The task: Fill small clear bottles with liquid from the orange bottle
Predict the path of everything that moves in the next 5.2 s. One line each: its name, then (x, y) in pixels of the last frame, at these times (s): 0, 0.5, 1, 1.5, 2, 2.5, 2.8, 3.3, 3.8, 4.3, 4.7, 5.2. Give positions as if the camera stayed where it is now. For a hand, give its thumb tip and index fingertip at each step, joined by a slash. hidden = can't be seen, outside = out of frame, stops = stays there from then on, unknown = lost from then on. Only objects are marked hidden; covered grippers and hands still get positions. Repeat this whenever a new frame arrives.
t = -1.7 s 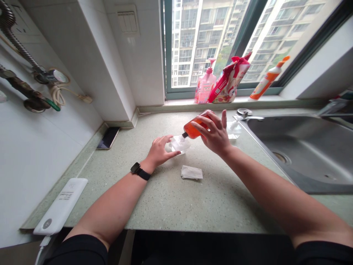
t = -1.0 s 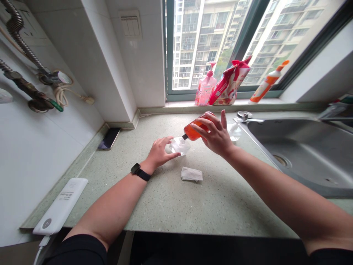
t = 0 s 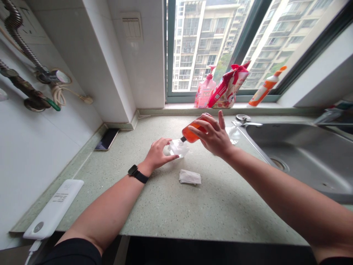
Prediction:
orange bottle with black neck: (194, 131) (194, 131) (192, 131) (191, 131) (188, 132) (187, 132) (186, 131) (183, 132) (182, 132) (190, 133) (193, 135) (203, 133)
left hand: (179, 157)/(174, 142) (179, 157)/(174, 142) (178, 156)/(173, 143) (177, 156)/(172, 145) (176, 157)/(170, 147) (176, 157)/(170, 147) (176, 158)/(170, 147) (176, 158)/(170, 147) (176, 158)/(169, 148) (176, 158)/(171, 147) (175, 157)/(170, 145) (174, 156)/(170, 143)
right hand: (201, 134)/(187, 129) (200, 133)/(187, 129) (199, 132)/(186, 130) (199, 133)/(184, 130) (197, 132)/(182, 131) (195, 133)/(178, 133) (193, 133)/(176, 134) (189, 133)/(174, 135) (187, 133)/(173, 136) (197, 134)/(182, 130) (196, 139)/(188, 128) (198, 140)/(205, 126)

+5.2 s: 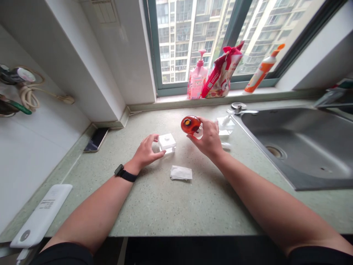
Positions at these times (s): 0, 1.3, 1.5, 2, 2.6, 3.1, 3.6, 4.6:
small clear square bottle: (167, 144) (167, 143) (167, 144) (169, 146) (170, 150) (171, 151) (172, 150) (169, 147)
folded white tissue: (181, 173) (180, 173) (178, 170) (189, 137) (178, 144) (176, 144) (178, 145) (181, 149)
left hand: (164, 152)/(160, 139) (166, 151)/(161, 139) (167, 152)/(162, 139) (168, 156)/(165, 140) (171, 159)/(169, 143) (171, 159)/(171, 143) (172, 159)/(168, 142) (173, 156)/(166, 142)
right hand: (189, 134)/(195, 119) (181, 173)/(182, 169) (180, 168)/(182, 169) (190, 140)/(192, 136) (181, 150)/(174, 149) (180, 150)/(171, 151) (182, 147)/(175, 146) (181, 148)/(178, 152)

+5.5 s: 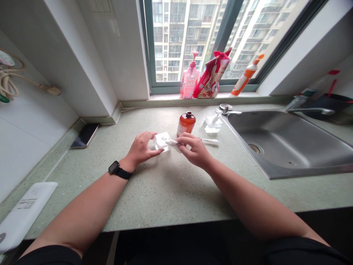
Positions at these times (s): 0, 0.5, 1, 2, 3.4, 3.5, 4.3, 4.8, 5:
folded white tissue: (173, 144) (171, 169) stops
white pump head with tube: (211, 141) (211, 141) (211, 141) (170, 112) (161, 134) stops
right hand: (176, 145)/(171, 147) (174, 153)/(173, 148) (212, 144)/(210, 136) (170, 116)/(173, 112) (163, 137)/(160, 136) (163, 138)/(160, 136) (159, 144)/(161, 136) (157, 137)/(158, 130) (162, 140)/(154, 135)

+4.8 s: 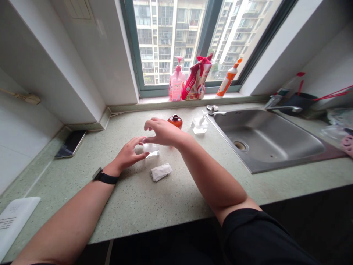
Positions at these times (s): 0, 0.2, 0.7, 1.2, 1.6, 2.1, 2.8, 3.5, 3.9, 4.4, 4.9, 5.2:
small clear square bottle: (151, 149) (151, 150) (150, 145) (149, 144) (149, 144) (150, 143) (150, 144) (146, 141) (146, 126) (214, 93) (210, 128) (209, 128)
white pump head with tube: (147, 141) (148, 141) (146, 142) (147, 143) (149, 141) (147, 142) (146, 143) (144, 138) (149, 124) (209, 100) (209, 126) (207, 126)
left hand: (150, 153)/(148, 139) (150, 154)/(148, 141) (150, 153)/(148, 141) (150, 153)/(148, 142) (150, 154)/(148, 140) (151, 153)/(148, 143) (151, 153)/(146, 144) (150, 150)/(142, 141) (135, 142)/(136, 132) (140, 141)/(142, 140) (146, 144)/(144, 144) (146, 145)/(143, 145)
right hand: (145, 142)/(146, 135) (150, 144)/(142, 140) (150, 143)/(142, 141) (152, 145)/(143, 142) (152, 144)/(145, 139) (151, 143)/(143, 142) (150, 146)/(147, 144) (147, 141)/(143, 137) (148, 129)/(142, 120) (209, 108)/(200, 96) (209, 130)/(204, 124) (207, 131)/(202, 125)

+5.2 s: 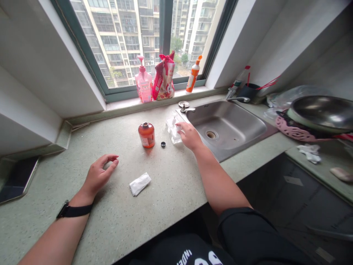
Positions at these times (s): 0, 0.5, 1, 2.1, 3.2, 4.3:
orange bottle with black neck: (147, 136) (147, 136) (147, 136) (124, 159) (119, 156) (120, 161)
small clear square bottle: (175, 135) (174, 136) (164, 144) stops
small black bottle cap: (163, 144) (163, 144) (163, 144) (163, 144) (153, 148) (118, 141)
left hand: (118, 161)/(117, 160) (119, 162)/(119, 161) (120, 163)/(120, 160) (129, 172)/(125, 154) (125, 167)/(119, 153) (120, 173)/(126, 161)
right hand: (179, 132)/(174, 127) (179, 131)/(174, 125) (152, 142)/(163, 121) (126, 171)/(128, 139) (153, 148)/(148, 147) (122, 140)/(126, 137)

